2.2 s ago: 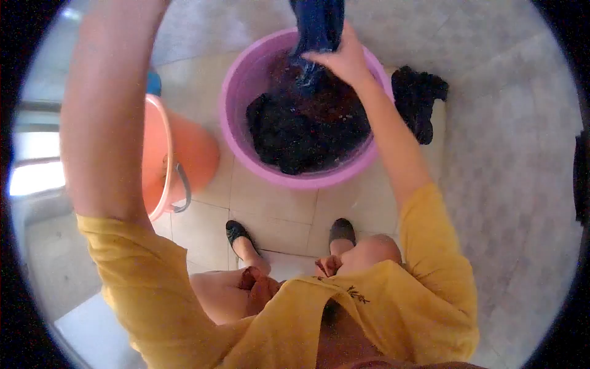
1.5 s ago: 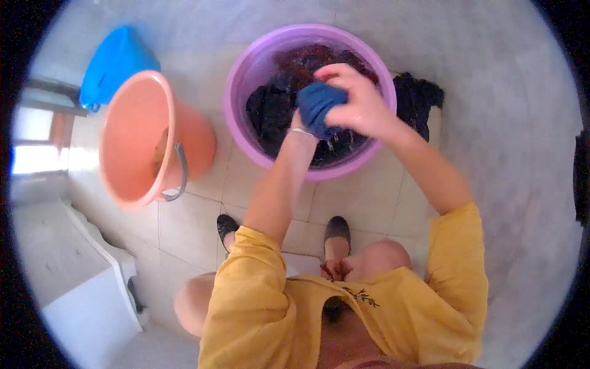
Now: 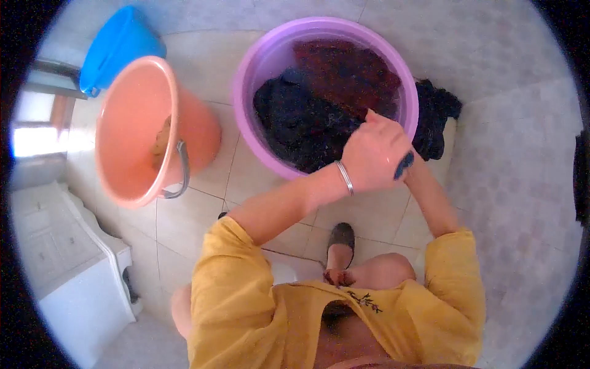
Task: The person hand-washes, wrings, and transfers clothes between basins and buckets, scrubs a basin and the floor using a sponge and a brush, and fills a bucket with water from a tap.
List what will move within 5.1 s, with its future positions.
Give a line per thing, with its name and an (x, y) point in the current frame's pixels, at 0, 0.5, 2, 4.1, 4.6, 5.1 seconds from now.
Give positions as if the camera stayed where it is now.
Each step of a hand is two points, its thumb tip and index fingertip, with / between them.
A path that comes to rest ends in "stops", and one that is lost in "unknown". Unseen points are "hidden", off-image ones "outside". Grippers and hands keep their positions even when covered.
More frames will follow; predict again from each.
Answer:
blue garment: (402, 164) (348, 129) (161, 133) stops
maroon garment: (346, 76) (346, 76) (373, 42) hidden hidden (325, 35)
left hand: (401, 164)/(402, 147) (374, 162)/(375, 155) (276, 25)/(282, 29) unknown
right hand: (375, 114)/(367, 122) (333, 100)/(341, 116) unknown

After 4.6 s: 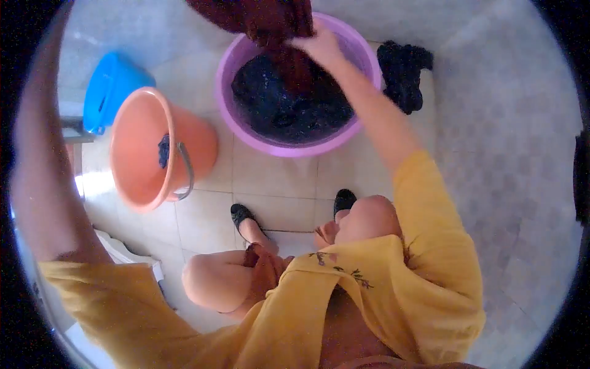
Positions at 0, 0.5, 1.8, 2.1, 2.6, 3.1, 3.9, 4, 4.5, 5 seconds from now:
maroon garment: hidden (268, 30) (278, 42) (268, 116) (307, 56) (309, 64) (316, 82) (324, 92) (310, 108) (152, 59)

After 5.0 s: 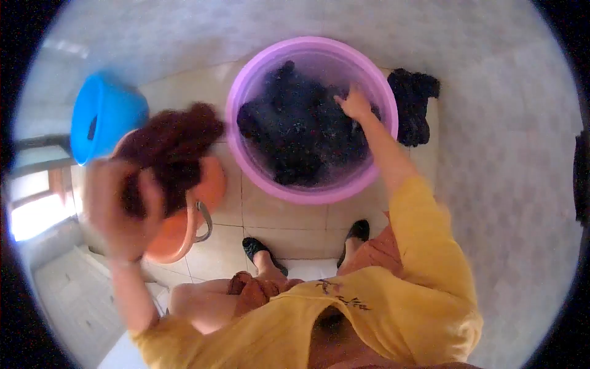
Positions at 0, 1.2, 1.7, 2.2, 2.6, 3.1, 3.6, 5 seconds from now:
maroon garment: (169, 152) (135, 188) stops
black garment: (300, 125) (270, 97) (309, 130) (308, 137) (325, 139) (317, 181) (358, 147) (354, 173)
orange bucket: (175, 205) (150, 181) (139, 184) stops
left hand: (143, 173)/(136, 170) (177, 191)/(162, 168) (152, 201)/(135, 177) (228, 171)/(219, 144) (279, 109)/(270, 124) (290, 117)/(335, 124) (314, 146)/(330, 147) (326, 170)/(343, 177)

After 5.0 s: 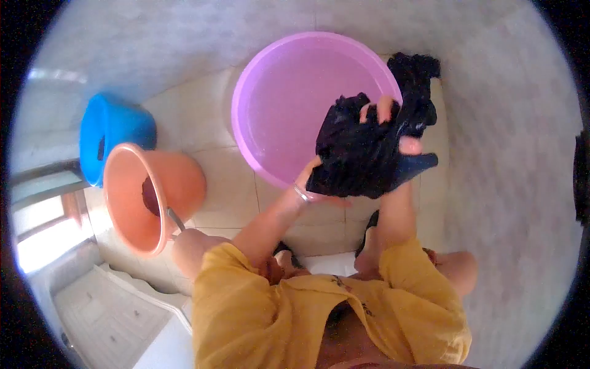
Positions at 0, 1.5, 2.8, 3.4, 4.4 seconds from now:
black garment: (364, 149) (360, 146) (105, 180) (137, 248) (137, 248)
orange bucket: (151, 196) (151, 196) (151, 196) (148, 200) (131, 247)
left hand: (336, 152)/(355, 158) (392, 198)/(402, 187) (76, 221)/(60, 195) (137, 238)/(130, 238) (120, 149)/(120, 147)
right hand: (414, 136)/(401, 94) (327, 126)/(332, 131) (98, 124)/(101, 131) (155, 185)/(165, 187) (285, 108)/(287, 108)

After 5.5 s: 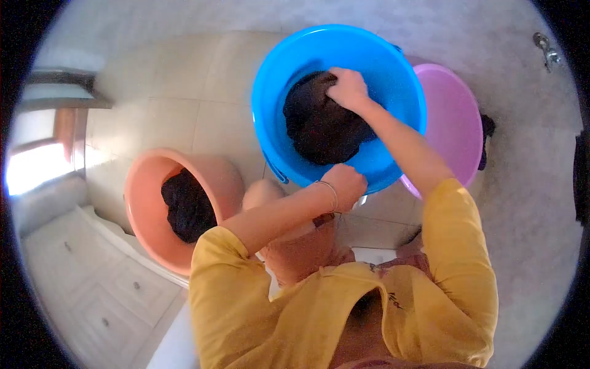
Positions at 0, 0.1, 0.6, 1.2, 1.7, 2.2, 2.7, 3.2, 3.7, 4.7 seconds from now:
blue bucket: (338, 107) (333, 105) (314, 115) (328, 104) (335, 101) (339, 100) stops
brown trousers: (323, 118) (324, 115) (401, 88) (538, 136) (465, 144) (464, 130) (479, 130) (458, 128) (451, 123) (448, 126)
left hand: (349, 196)/(348, 193) (346, 195)/(346, 192) (347, 189)/(348, 186) (341, 190)/(342, 185) (344, 187)/(343, 181) (343, 186)/(343, 180) (345, 188)/(344, 178) (344, 189)/(346, 177) (352, 190)/(356, 179) (322, 173)/(332, 168)
right hand: (332, 89)/(331, 74) (350, 89)/(345, 74) (532, 41)/(525, 19) unknown

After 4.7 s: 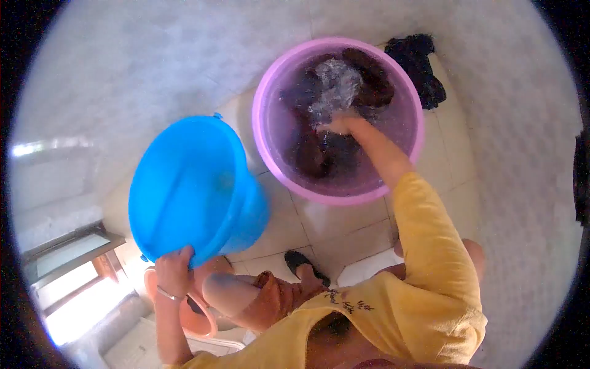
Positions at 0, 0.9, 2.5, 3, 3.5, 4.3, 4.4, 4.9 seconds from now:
blue bucket: (196, 192) (395, 233) (498, 258) (501, 220) (236, 263) (201, 152) (202, 159) (225, 149)
brown trousers: (332, 109) hidden (339, 111) (339, 111) (348, 108) (362, 103) (357, 105) (364, 108)
left hand: (188, 263)/(189, 258) (274, 231)/(273, 233) (443, 244)/(453, 235) (372, 216)/(385, 223) (145, 310)/(142, 294) (204, 222)/(200, 218) (205, 224)/(199, 222) (249, 203)/(234, 164)
right hand: (319, 132)/(323, 105) (490, 268)/(489, 268) (547, 228)/(545, 220) unknown

